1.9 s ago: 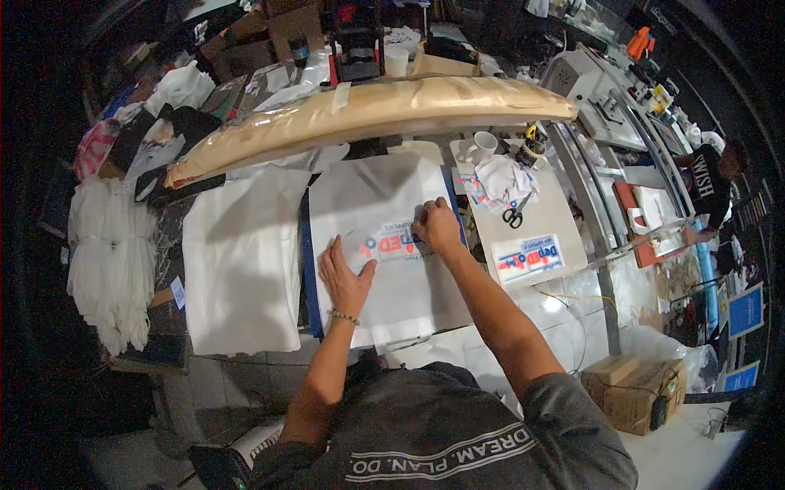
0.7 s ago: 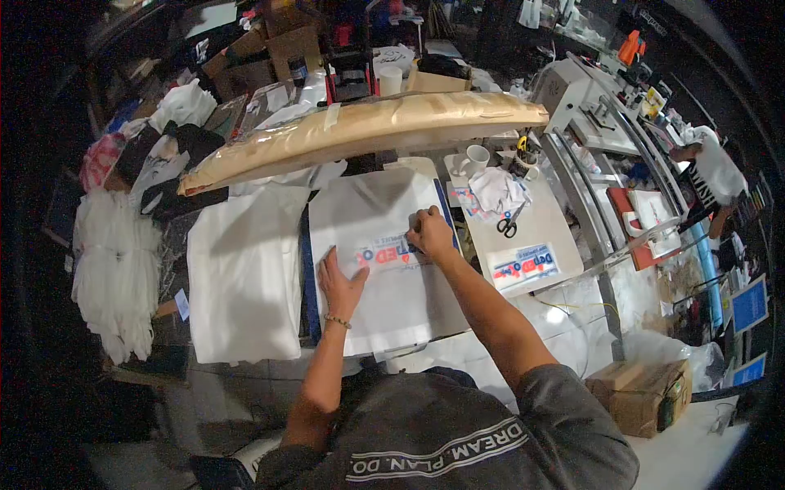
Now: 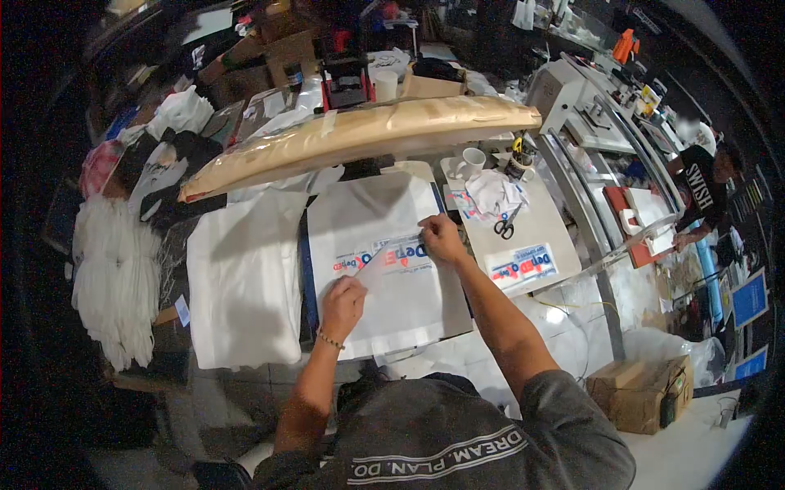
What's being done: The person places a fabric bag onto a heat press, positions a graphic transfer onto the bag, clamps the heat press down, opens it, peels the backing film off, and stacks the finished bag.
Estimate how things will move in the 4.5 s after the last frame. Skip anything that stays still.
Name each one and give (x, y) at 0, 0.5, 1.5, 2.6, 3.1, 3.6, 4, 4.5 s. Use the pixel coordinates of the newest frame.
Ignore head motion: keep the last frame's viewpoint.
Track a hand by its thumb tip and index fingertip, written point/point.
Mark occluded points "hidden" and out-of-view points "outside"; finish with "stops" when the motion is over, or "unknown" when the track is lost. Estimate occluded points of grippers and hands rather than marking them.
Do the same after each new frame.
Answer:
white tote bag with printed logo: (384, 263) (384, 263) (384, 263) (608, 360) (608, 489) (575, 479) (584, 473) (569, 420)
clear backing film: (383, 263) (386, 276) (443, 365) hidden hidden hidden hidden hidden
left hand: (361, 293)/(361, 295) (369, 308)/(370, 312) (423, 370)/(423, 360) (532, 312)/(531, 302) (630, 449)/(638, 444) (548, 462)/(561, 458) (558, 456)/(569, 451) (456, 344)/(451, 341)
right hand: (424, 229)/(423, 225) (424, 221)/(420, 225) (438, 230)/(437, 228) (606, 407)/(613, 394) outside (536, 474)/(536, 483) (537, 478)/(534, 486) (536, 363)/(537, 363)

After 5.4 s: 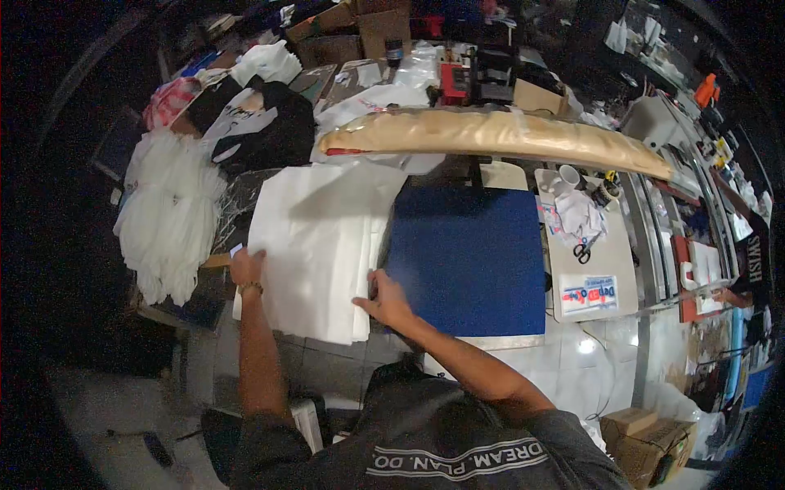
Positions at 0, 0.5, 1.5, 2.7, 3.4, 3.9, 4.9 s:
plain white tote bag: (319, 251) (339, 277) (465, 272) stops
red and blue logo transfer sheet: (589, 294) (589, 294) (589, 294) (589, 294) (592, 296) (480, 263) (472, 259)
left hand: (264, 253)/(251, 254) (294, 300)/(283, 295) (408, 270)/(393, 258) (473, 318)/(475, 292) (482, 316)/(476, 285) (437, 258)/(433, 239) (467, 285)/(467, 268)
right hand: (355, 301)/(368, 281) (385, 310)/(397, 291) (502, 375)/(491, 366) (565, 306)/(568, 303) (589, 285)/(589, 283) (477, 293)/(487, 272) (477, 290)/(486, 270)

